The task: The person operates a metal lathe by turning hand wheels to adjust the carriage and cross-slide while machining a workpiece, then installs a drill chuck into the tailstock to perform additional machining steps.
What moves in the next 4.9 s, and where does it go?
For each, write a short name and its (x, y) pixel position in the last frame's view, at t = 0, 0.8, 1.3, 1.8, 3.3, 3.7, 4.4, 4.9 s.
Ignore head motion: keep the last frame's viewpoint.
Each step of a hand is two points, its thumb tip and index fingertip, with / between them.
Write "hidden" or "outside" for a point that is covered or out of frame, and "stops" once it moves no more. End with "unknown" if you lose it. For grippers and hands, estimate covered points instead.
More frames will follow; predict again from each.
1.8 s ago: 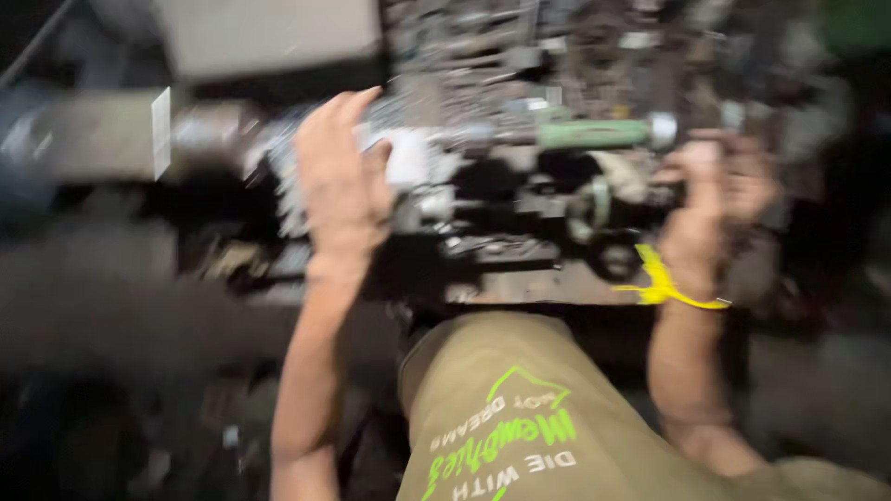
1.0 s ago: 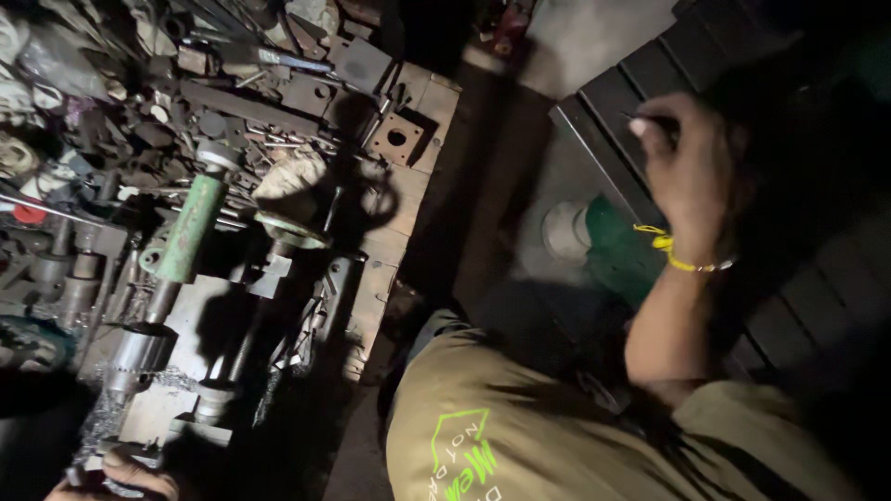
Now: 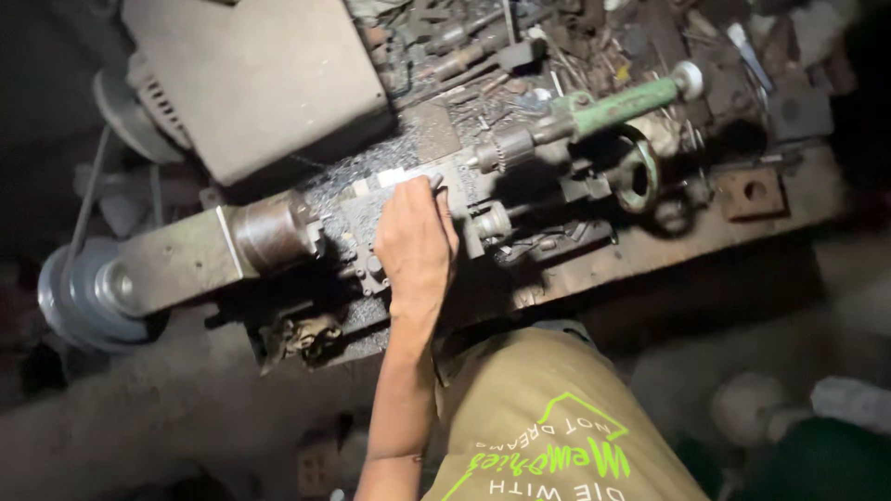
steel drill chuck: (504, 149) (504, 149) (504, 149) (504, 149) (465, 159) stops
small drill bit: hidden (451, 225) (425, 181) (437, 172) stops
left hand: (445, 196)/(430, 187) (462, 228)/(459, 214) (404, 183)/(408, 178) (425, 167)/(423, 164) (433, 164)/(426, 158) (434, 163)/(430, 161) stops

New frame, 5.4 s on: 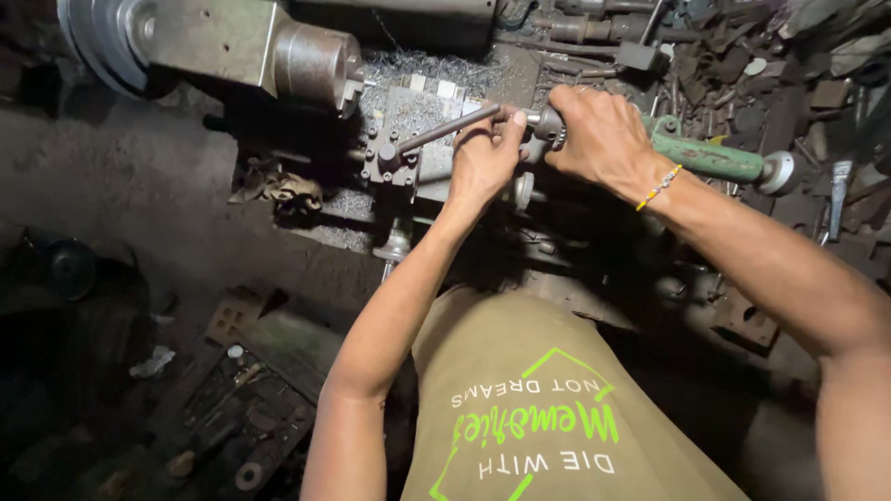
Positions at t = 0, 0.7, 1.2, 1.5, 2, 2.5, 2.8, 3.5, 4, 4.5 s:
steel drill chuck: (554, 127) (581, 134) stops
left hand: (523, 116)/(519, 115) (523, 189)/(515, 158) (373, 343)/(372, 332) (382, 331)/(378, 318) (375, 324)/(377, 313) (399, 332)/(390, 323) (416, 336)/(409, 330) (450, 337)/(446, 325) (465, 335)/(461, 324) (471, 332)/(473, 319)
right hand: (552, 153)/(563, 107) (580, 183)/(587, 140) (584, 268)/(586, 256) (536, 300)/(530, 289) (556, 301)/(549, 290) (586, 285)/(572, 263) (563, 278)/(555, 259) (730, 209)/(748, 178) (700, 225)/(720, 194) (714, 218)/(722, 204)

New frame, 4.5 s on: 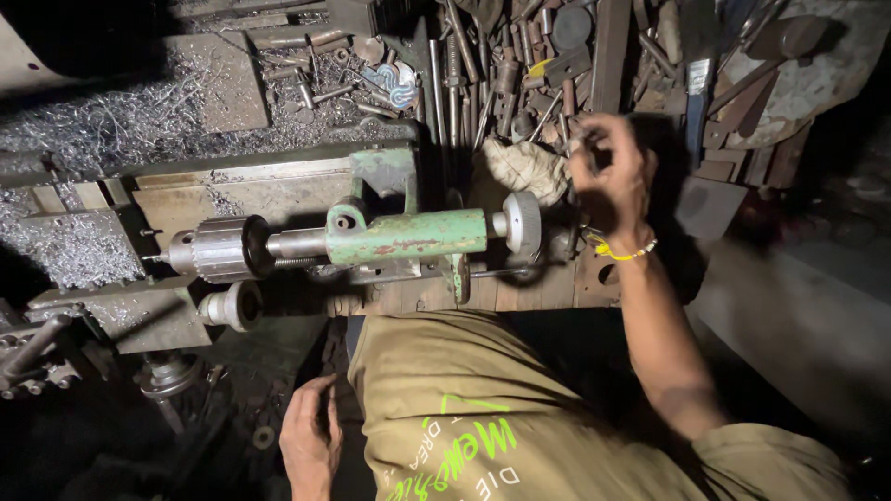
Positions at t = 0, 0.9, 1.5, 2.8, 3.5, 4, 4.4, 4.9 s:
short steel rod: hidden hidden hidden (428, 427) (382, 423) (394, 427) (337, 428) (280, 419)
crumpled off-white rag: (528, 170) (523, 195) (524, 205) (543, 209) (543, 209) (543, 209) (543, 209) hidden
left hand: (329, 394)/(327, 379) (333, 400)/(331, 382) (333, 401)/(331, 384) (387, 410)/(375, 377) (381, 410)/(382, 394) (391, 414)/(390, 404) (349, 414)/(354, 403) (303, 407)/(300, 401)
right hand: (576, 150)/(581, 128) (509, 221)/(502, 195) (507, 225)/(501, 196) (454, 434)/(436, 441) (422, 435)/(398, 437) (429, 445)/(406, 447) (531, 308)/(530, 304) (603, 227)/(619, 166)

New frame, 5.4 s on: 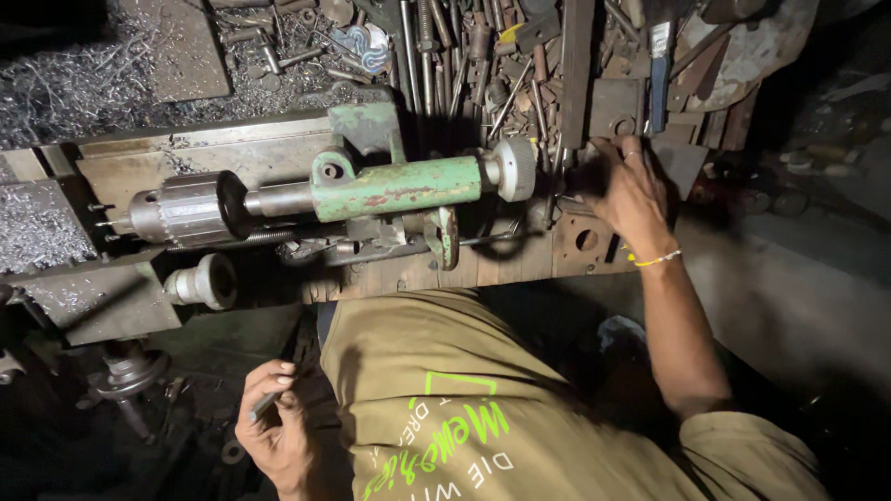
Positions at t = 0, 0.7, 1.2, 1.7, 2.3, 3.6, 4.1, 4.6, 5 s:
short steel rod: (267, 402) (274, 408) (264, 391) (262, 404) (250, 414) (242, 437) (246, 431) (171, 477) (231, 410)
crumpled off-white rag: (531, 174) (531, 174) (531, 174) (531, 174) (531, 174) (531, 174) (531, 174) (531, 174) (512, 166)
left hand: (288, 386)/(286, 380) (301, 390)/(291, 389) (281, 383)/(277, 378) (278, 397)/(274, 392) (269, 404)/(264, 398) (263, 423)/(258, 417) (263, 422)/(256, 415) (204, 466)/(197, 458) (220, 410)/(212, 413)
right hand: (586, 199)/(599, 139) (526, 193)/(511, 156) outside unknown

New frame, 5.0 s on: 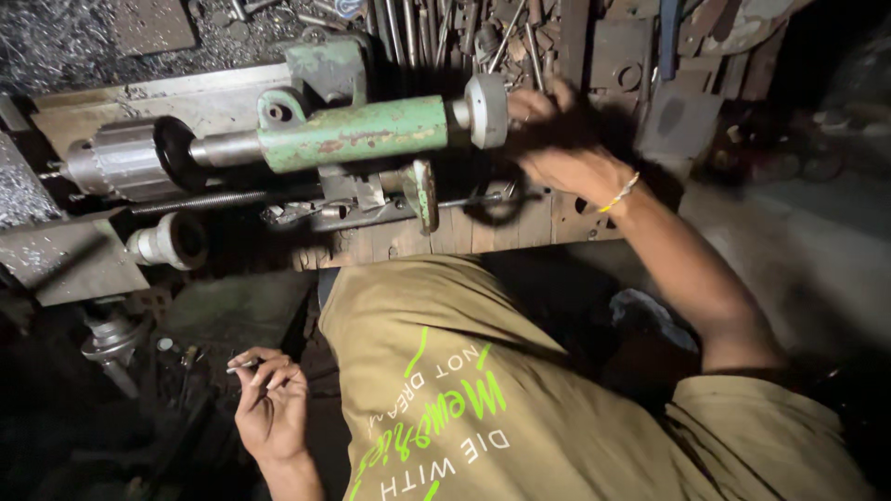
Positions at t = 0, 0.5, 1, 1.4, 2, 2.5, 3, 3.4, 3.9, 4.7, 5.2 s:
rusty rectangular metal block: (607, 119) (607, 119) (607, 119) (607, 119) (607, 119) (600, 122) (606, 115) (623, 134) (463, 307) (255, 332) (245, 345)
short steel rod: (245, 367) (248, 363) (253, 359) (251, 364) (247, 364) (249, 362) (252, 356) (262, 349) (249, 347) (189, 358) (192, 341)
crumpled off-white rag: (518, 109) (498, 56) (510, 65) stops
left hand: (235, 368)/(227, 370) (239, 363)/(231, 365) (246, 359)/(237, 361) (242, 364)/(236, 365) (228, 371)/(240, 364) (231, 368)/(241, 362) (236, 362)/(245, 354) (265, 354)/(268, 339) (255, 349)/(260, 332) (192, 365)/(197, 339) (191, 351)/(204, 327)
right hand: (522, 154)/(504, 144) (530, 125)/(522, 90) (501, 179)/(485, 153) (537, 156)/(530, 148) (595, 157)/(606, 80) (597, 157)/(612, 87) (606, 148)/(639, 73) (670, 149)/(641, 95) (508, 322)/(476, 238) (287, 309)/(288, 251) (284, 331)/(279, 256)

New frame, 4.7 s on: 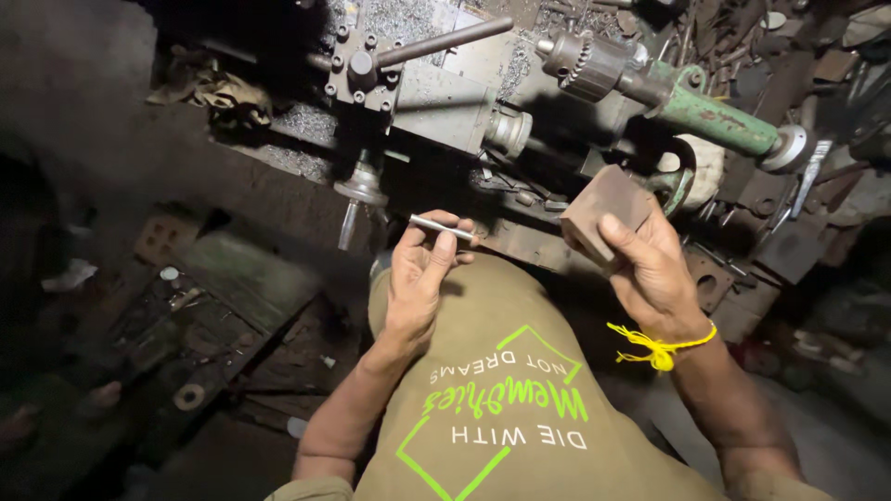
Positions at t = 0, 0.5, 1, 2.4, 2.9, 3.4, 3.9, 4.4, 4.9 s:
rusty rectangular metal block: (607, 216) (581, 226) (617, 210) (706, 218) (666, 28) outside (660, 34) (705, 96) (837, 209)
short steel rod: (441, 228) (441, 218) (453, 202) (560, 56) (569, 47) (567, 42) (574, 44) (563, 64) (549, 46)
left hand: (449, 234)/(453, 217) (443, 224)/(455, 212) (458, 215)/(474, 197) (560, 63)/(577, 31) (555, 64)/(578, 21) (555, 65)/(566, 22) (559, 54)/(574, 29) (551, 67)/(575, 37) (544, 54)/(564, 33)
right hand: (609, 218)/(599, 184) (574, 239)/(590, 184) (623, 226)/(605, 185) (703, 230)/(736, 190) (651, 57)/outside (589, 6)/outside unknown

